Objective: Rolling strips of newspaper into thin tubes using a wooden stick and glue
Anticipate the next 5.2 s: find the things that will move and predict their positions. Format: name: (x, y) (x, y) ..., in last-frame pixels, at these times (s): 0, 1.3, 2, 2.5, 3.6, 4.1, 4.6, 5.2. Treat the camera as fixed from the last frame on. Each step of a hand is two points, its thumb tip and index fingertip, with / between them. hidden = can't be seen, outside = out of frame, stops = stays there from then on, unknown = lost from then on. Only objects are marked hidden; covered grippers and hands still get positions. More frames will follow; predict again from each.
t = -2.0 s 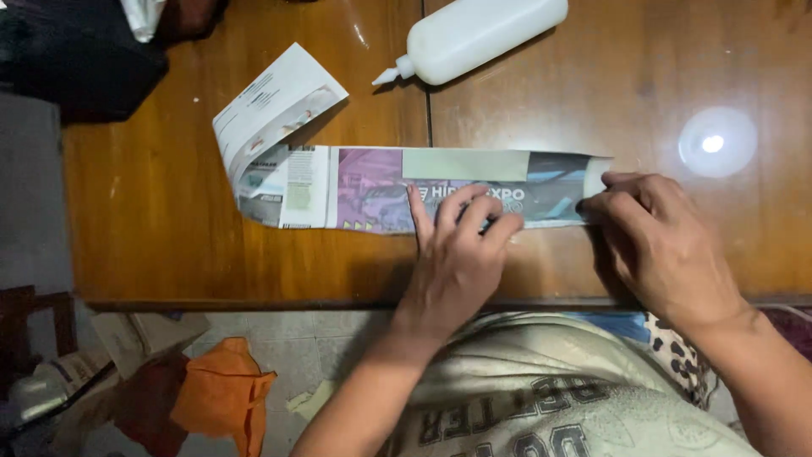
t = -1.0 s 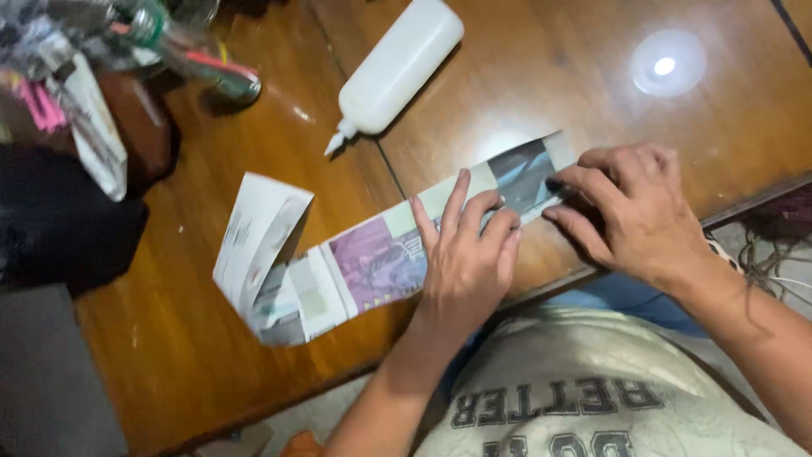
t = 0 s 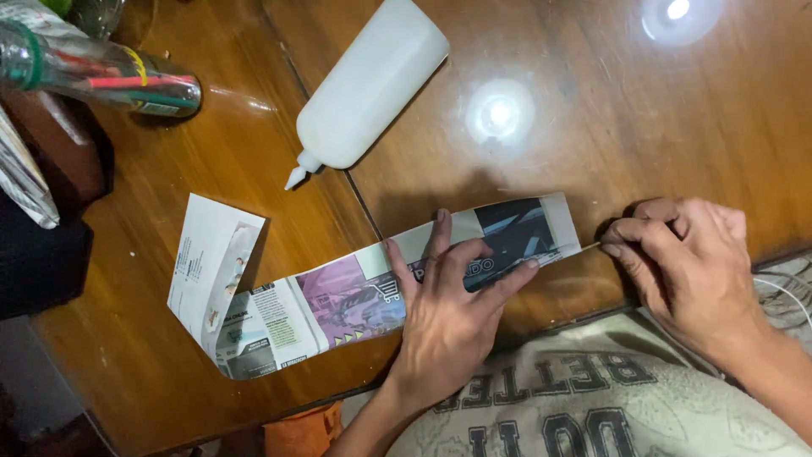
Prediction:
left hand: (502, 295)/(532, 264) (490, 313)/(529, 271) (484, 297)/(465, 295) (441, 305)/(452, 294) (458, 319)/(469, 284) (483, 308)/(487, 277) (485, 307)/(498, 271) (486, 295)/(501, 260)
right hand: (613, 246)/(615, 229) (573, 289)/(578, 272) (547, 271)/(558, 254) (545, 258)/(578, 256) (536, 247)/(574, 260) (536, 247)/(573, 259) (534, 245)/(568, 251) (513, 285)/(517, 255)

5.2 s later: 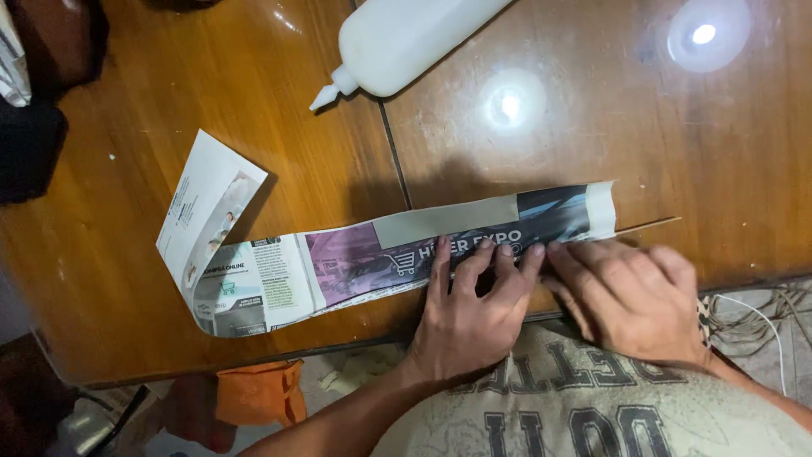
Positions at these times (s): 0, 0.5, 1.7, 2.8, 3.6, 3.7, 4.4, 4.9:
newspaper strip: (348, 263) (349, 269) (342, 275) (338, 284) (327, 280) (325, 274) (357, 259) (356, 258)
thin wooden stick: (634, 228) (629, 222) (623, 211) (604, 197) (580, 184) (579, 181) (599, 175) (616, 171)
left hand: (517, 284)/(538, 249) (510, 291)/(514, 254) (502, 305)/(473, 246) (496, 317)/(446, 252) (488, 306)/(425, 244) (489, 300)/(425, 239) (506, 295)/(448, 226) (485, 293)/(438, 231)
right hand: (543, 277)/(554, 246) (537, 283)/(547, 243) (516, 294)/(527, 236) (488, 294)/(504, 236) (467, 296)/(475, 234) (467, 293)/(475, 226) (502, 288)/(507, 222) (486, 297)/(501, 218)

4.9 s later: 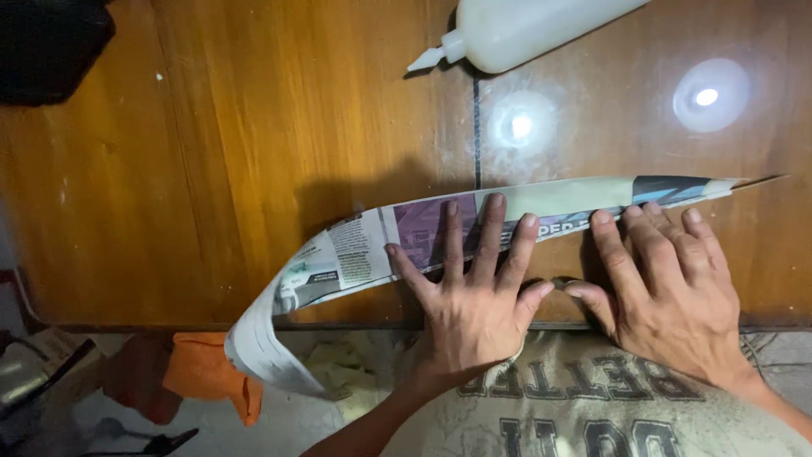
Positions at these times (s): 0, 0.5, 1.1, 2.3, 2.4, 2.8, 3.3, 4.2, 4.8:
newspaper strip: (429, 232) (416, 236) (408, 238) (403, 237) (402, 237) (397, 235) (396, 232) (394, 228) (404, 242)
thin wooden stick: (749, 184) (744, 177) (738, 170) (733, 153) (732, 153) (717, 152) (704, 147) (667, 138) outside
left hand: (553, 289)/(534, 218) (547, 286)/(519, 214) (533, 282)/(504, 216) (521, 270)/(484, 205) (521, 271)/(484, 204) (515, 268)/(480, 201) (511, 256)/(468, 190) (495, 240)/(472, 184) (465, 250)/(469, 263)
right hand: (568, 291)/(601, 215) (566, 280)/(594, 208) (546, 289)/(585, 210) (536, 275)/(574, 201) (536, 277)/(574, 200) (549, 256)/(571, 206) (532, 253)/(560, 193) (515, 250)/(522, 184) (552, 237)/(541, 219)

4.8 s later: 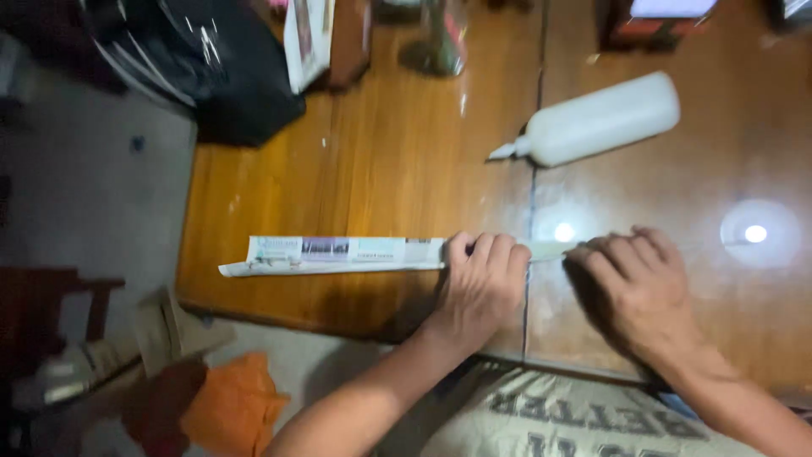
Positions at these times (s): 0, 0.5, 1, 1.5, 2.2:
newspaper strip: (469, 249) (496, 201) (390, 181) (389, 199) (424, 201)
thin wooden stick: (772, 258) outside hidden hidden hidden
left hand: (517, 250)/(518, 264) (562, 235)/(534, 215) (447, 236)/(442, 229) (452, 251)/(444, 232) (508, 257)/(495, 225)
right hand: (585, 264)/(576, 249) (649, 284)/(639, 239) (739, 258)/(725, 254) (809, 284)/(782, 293) outside

